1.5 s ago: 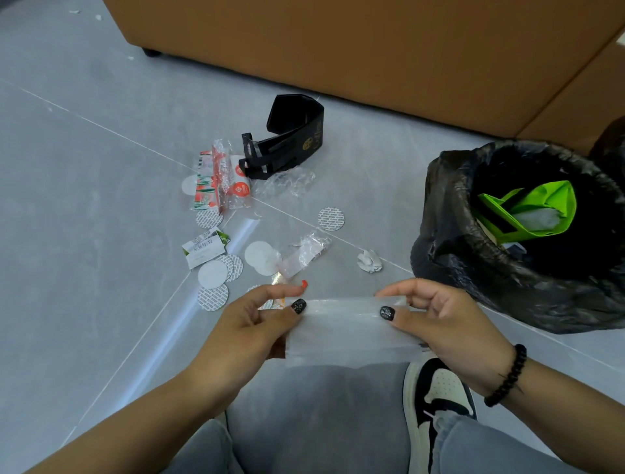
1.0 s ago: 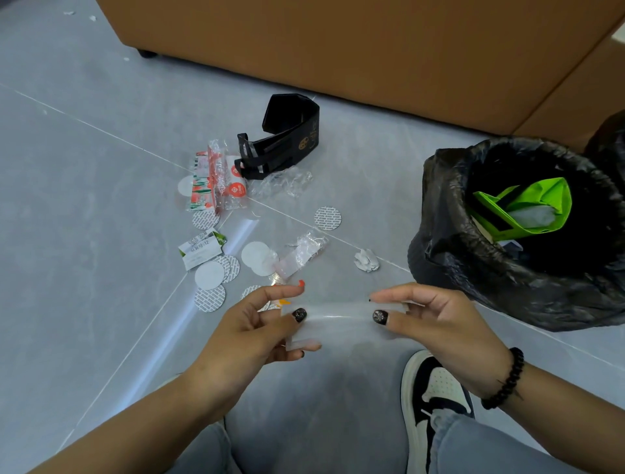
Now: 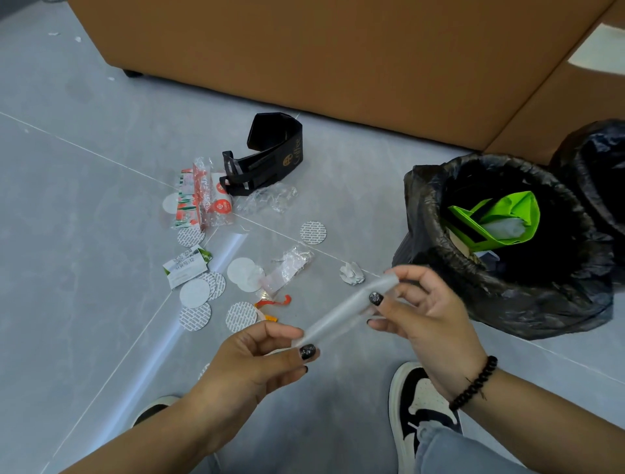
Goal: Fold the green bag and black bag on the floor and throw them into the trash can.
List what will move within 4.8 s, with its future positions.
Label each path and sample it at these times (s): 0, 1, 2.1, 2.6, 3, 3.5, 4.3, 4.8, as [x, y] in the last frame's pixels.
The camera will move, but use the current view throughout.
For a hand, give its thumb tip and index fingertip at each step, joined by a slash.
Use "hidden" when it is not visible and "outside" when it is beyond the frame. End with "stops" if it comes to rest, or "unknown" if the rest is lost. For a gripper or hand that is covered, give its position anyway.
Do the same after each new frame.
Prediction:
translucent plastic sheet: [347, 311] [459, 195] [462, 187] stops
white and printed round stickers: hidden [256, 337] [256, 337] [256, 337] [256, 337] [244, 344] [253, 342] [265, 324]
printed round stickers: [205, 372] [205, 372] [205, 372] [205, 372] [205, 372] [205, 372] [205, 372] [212, 386]
orange and red wrapper strip: [267, 307] [267, 307] [267, 307] [267, 307] [267, 307] [272, 293] [268, 300] [275, 296]
left hand: [310, 367]/[305, 342] [298, 353]/[300, 336] [234, 360]/[230, 350] [237, 369]/[224, 344] [240, 356]/[234, 328] [233, 368]/[221, 343] [246, 359]/[226, 320] [241, 381]/[225, 350]
right hand: [371, 302]/[382, 275] [471, 201]/[469, 205] [317, 281]/[319, 283] [268, 344]/[254, 326] [284, 340]/[271, 305] [255, 338]/[256, 325] [263, 338]/[264, 337] [267, 325]/[270, 323]

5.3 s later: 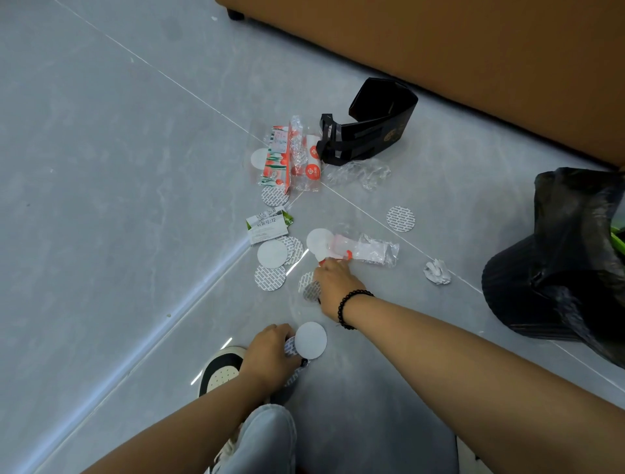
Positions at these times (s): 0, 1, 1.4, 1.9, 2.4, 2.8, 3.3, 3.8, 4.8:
white and printed round stickers: [312, 288] [349, 294] [509, 265] outside outside outside outside hidden hidden
printed round stickers: [294, 360] [324, 343] [440, 315] [587, 248] [565, 263] [561, 259] outside outside outside
orange and red wrapper strip: [337, 258] hidden hidden hidden outside stops
crumpled white paper ball: [436, 272] [436, 272] [436, 272] [436, 272] [436, 272] [436, 272] [436, 272] [436, 272] [419, 263]
left hand: [306, 352]/[295, 342] [326, 324]/[324, 322] [440, 289]/[436, 284] [581, 207]/[563, 212] [564, 227]/[544, 233] [554, 217]/[535, 226] [565, 232]/[550, 233] [420, 238]/[411, 246] [310, 264]/[308, 256]
right hand: [329, 294]/[319, 278] [353, 290]/[356, 292] [499, 267]/[499, 257] outside outside outside outside outside [419, 268]/[422, 256]

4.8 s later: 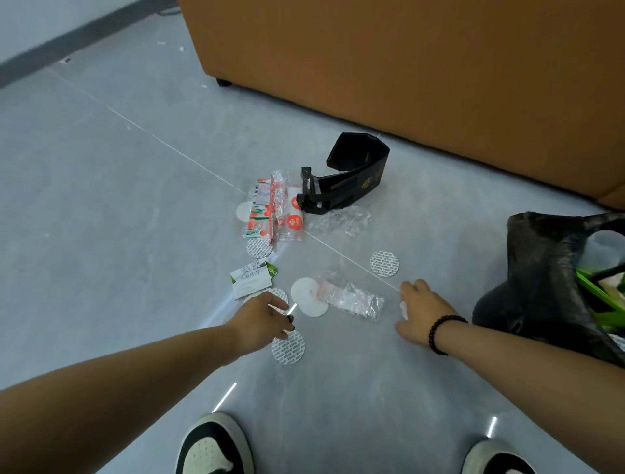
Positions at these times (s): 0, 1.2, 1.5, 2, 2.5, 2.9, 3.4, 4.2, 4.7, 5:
clear wrapper with orange label: [351, 299] [352, 300] [381, 297] [411, 306] [405, 309] [428, 321] [416, 321] [422, 314] [535, 311] outside
crumpled white paper ball: [404, 310] [453, 292] [478, 282] [500, 376] [578, 314] [529, 323] [517, 333] [515, 340] outside outside
left hand: [289, 321]/[288, 312] [322, 298]/[323, 259] [384, 301]/[374, 309] [438, 323]/[458, 309] [418, 307]/[412, 299] [430, 292]/[432, 296] [410, 305]/[407, 296] [432, 305]/[428, 302] [550, 329]/[502, 315] [606, 281]/[581, 295]
right hand: [404, 316]/[405, 303] [375, 300]/[375, 298] [431, 280]/[428, 281] [475, 332]/[477, 344] [481, 317]/[483, 264] [462, 297]/[456, 294] [457, 333]/[442, 292] [454, 318]/[440, 302] [581, 311]/[577, 298] outside

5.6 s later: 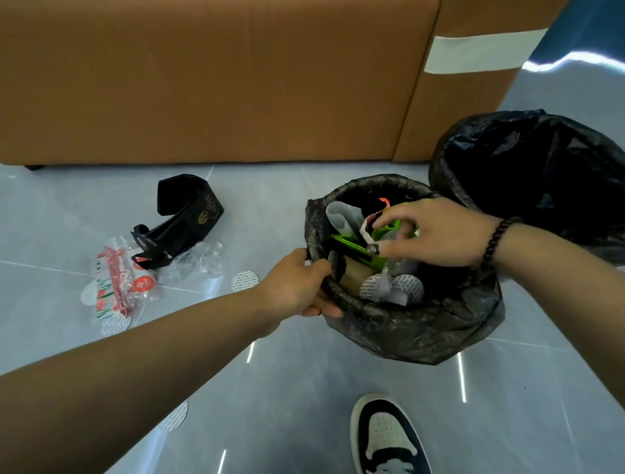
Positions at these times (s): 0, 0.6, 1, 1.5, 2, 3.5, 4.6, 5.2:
crumpled white paper ball: [426, 255] [418, 291] [418, 291] [418, 291] [418, 291] hidden hidden hidden
black ChaPanda bag: [182, 223] [182, 223] [182, 223] [177, 220] [144, 217] outside hidden hidden
left hand: [329, 263]/[329, 259] [270, 281]/[263, 276] [151, 308]/[156, 308] [82, 320]/[93, 318] [27, 295]/[59, 293] unknown
right hand: [370, 247]/[367, 232] [347, 201]/[333, 200] [211, 282]/[208, 285] [173, 260]/[158, 238] [133, 215]/[139, 218] unknown

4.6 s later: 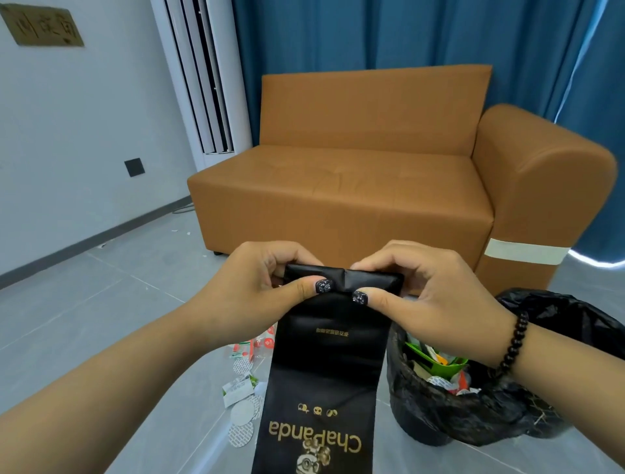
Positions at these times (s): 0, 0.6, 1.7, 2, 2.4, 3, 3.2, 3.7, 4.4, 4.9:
black ChaPanda bag: [325, 366] [343, 365] [348, 360] [344, 362] [327, 363] [339, 354] [342, 360] [348, 360] [354, 358] [346, 352]
left hand: [327, 283]/[329, 286] [345, 268]/[343, 286] [350, 272]/[344, 272] [341, 264]/[347, 284] [333, 272]/[338, 261] [343, 271]/[344, 265] [322, 244]/[359, 273] [328, 283]/[330, 265] [330, 265]/[340, 277] [326, 295]/[326, 264]
right hand: [362, 290]/[352, 275] [362, 262]/[370, 274] [370, 274]/[362, 263] [367, 268]/[360, 258] [361, 272]/[356, 260] [362, 284]/[357, 254] [361, 283]/[353, 254] [368, 289]/[359, 264] [372, 280]/[370, 273] [374, 285]/[358, 263]

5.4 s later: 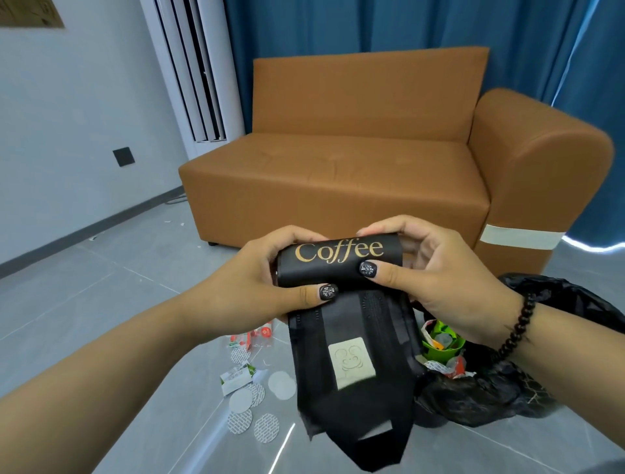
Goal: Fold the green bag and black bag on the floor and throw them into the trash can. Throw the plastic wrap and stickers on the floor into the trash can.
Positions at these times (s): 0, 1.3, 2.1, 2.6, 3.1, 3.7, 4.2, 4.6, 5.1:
black ChaPanda bag: [350, 327] [351, 284] [364, 265] [445, 271] [452, 340] [440, 347] [434, 370] [453, 363] hidden
left hand: [331, 296]/[334, 249] [330, 260]/[335, 248] [345, 257]/[351, 249] [386, 311]/[372, 288] [413, 355]/[393, 350] [420, 361]/[410, 359] [422, 360]/[414, 358] [395, 353]/[368, 355] [299, 353]/[280, 354]
right hand: [365, 276]/[359, 241] [362, 280]/[361, 236] [376, 254]/[377, 222] [443, 258]/[439, 238] [453, 324]/[454, 313] [435, 345]/[431, 326] [419, 360]/[418, 356] [441, 329]/[430, 331] [361, 348]/[354, 353]

